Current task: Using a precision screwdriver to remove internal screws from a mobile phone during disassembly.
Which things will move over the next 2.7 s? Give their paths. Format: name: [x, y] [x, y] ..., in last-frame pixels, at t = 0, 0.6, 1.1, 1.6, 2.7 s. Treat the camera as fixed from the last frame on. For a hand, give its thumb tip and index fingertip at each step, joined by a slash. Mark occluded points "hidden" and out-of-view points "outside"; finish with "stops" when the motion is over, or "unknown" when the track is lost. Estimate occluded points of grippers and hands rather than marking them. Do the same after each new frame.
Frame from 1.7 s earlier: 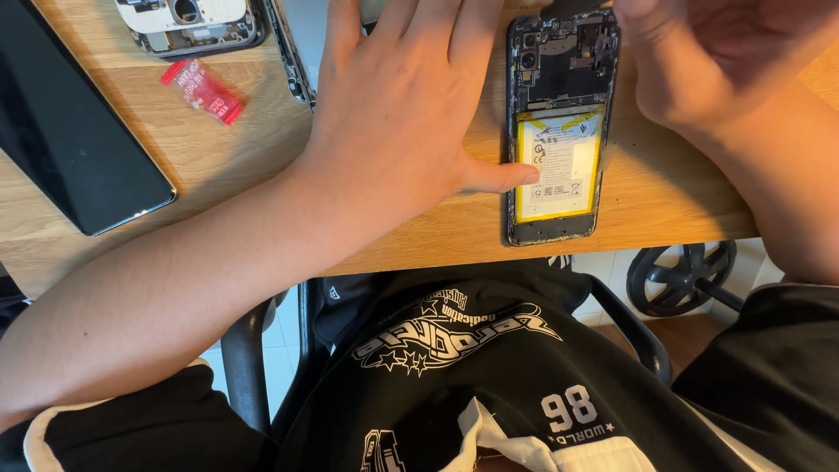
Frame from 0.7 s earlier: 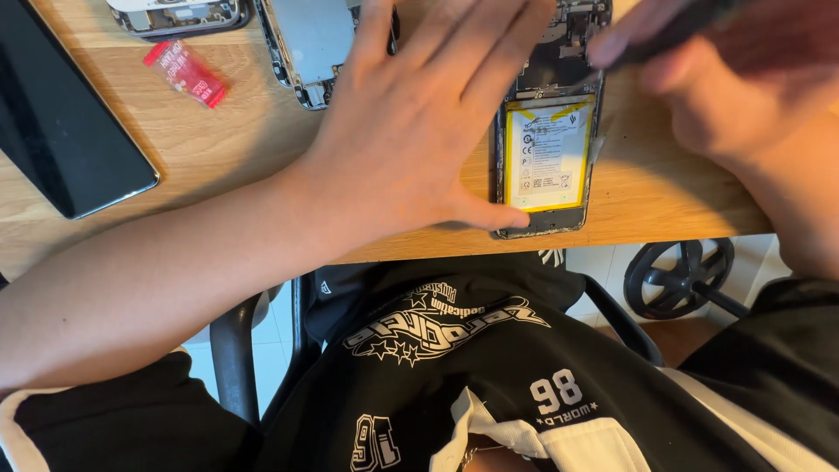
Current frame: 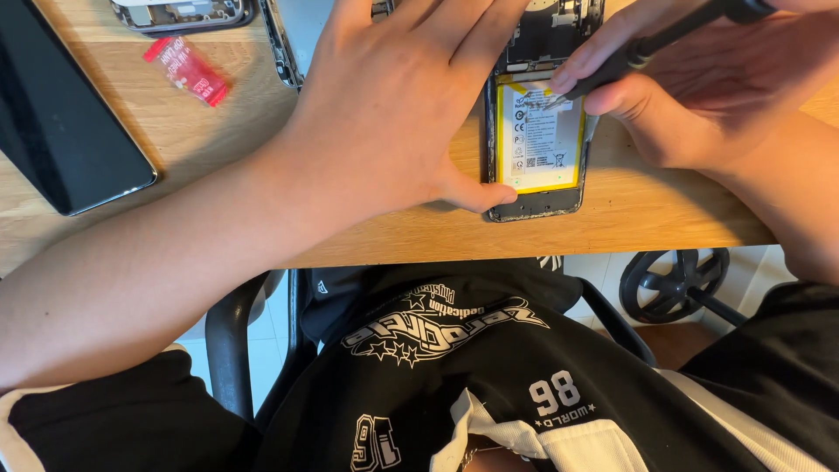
black precision screwdriver: [649, 47] [672, 37] [672, 39] [670, 39] [631, 5]
left hand: [508, 189]/outside [530, 133]/[516, 94] [539, 98]/[521, 107] [542, 99]/[531, 109] [522, 165]/outside
right hand: [581, 67]/[597, 93] [641, 65]/[625, 48] [635, 69]/[621, 56] [633, 67]/[621, 59] [612, 9]/[608, 20]

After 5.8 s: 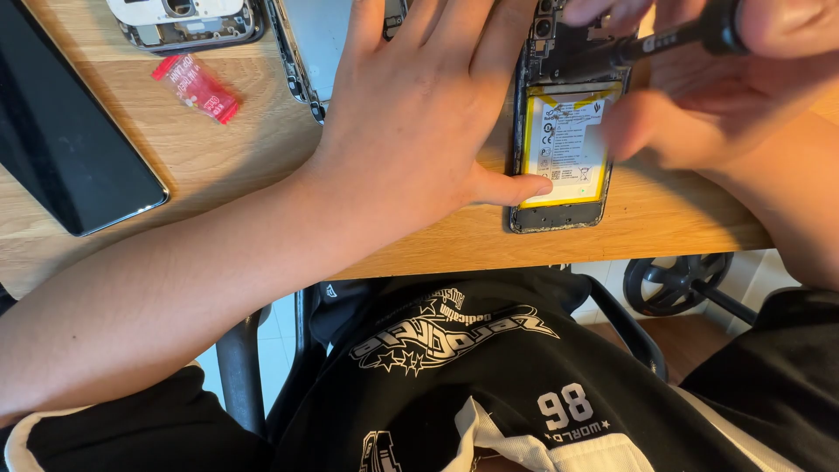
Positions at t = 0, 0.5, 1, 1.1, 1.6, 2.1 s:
black precision screwdriver: hidden [656, 66] [642, 37] [669, 43] [663, 83] [710, 59]
left hand: [541, 182]/outside [538, 182]/outside [533, 186]/outside [533, 185]/outside [538, 184]/outside [551, 110]/[528, 116]

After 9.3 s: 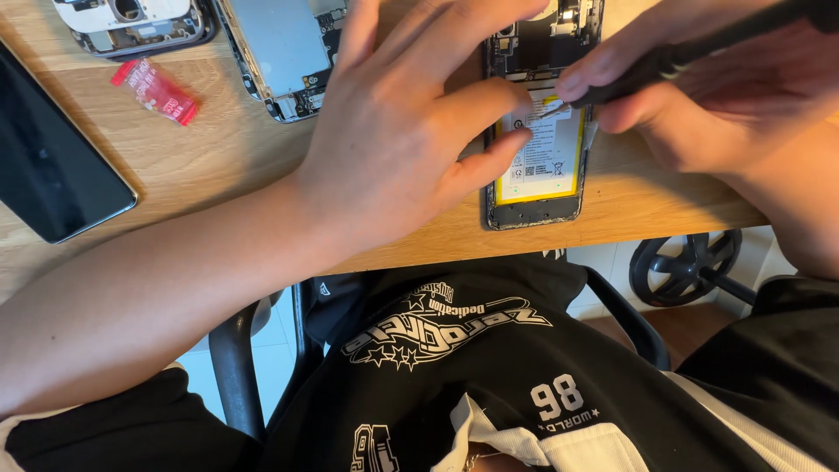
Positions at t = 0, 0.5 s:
left hand: [528, 117]/[511, 109] [538, 115]/[528, 124]
right hand: [595, 89]/[591, 83] [608, 111]/[603, 85]

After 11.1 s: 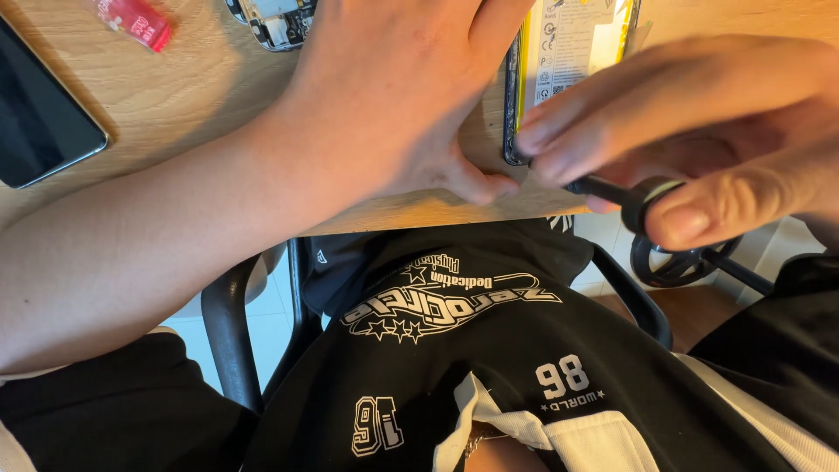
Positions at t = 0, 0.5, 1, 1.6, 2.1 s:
black precision screwdriver: [603, 191] [610, 191] [618, 201] [630, 132] hidden
opened phone with yellow-edged battery: hidden hidden [573, 22] outside outside
right hand: [661, 225]/[616, 205] [683, 231]/[583, 179] [682, 246]/[569, 188] [674, 153]/[581, 128] unknown

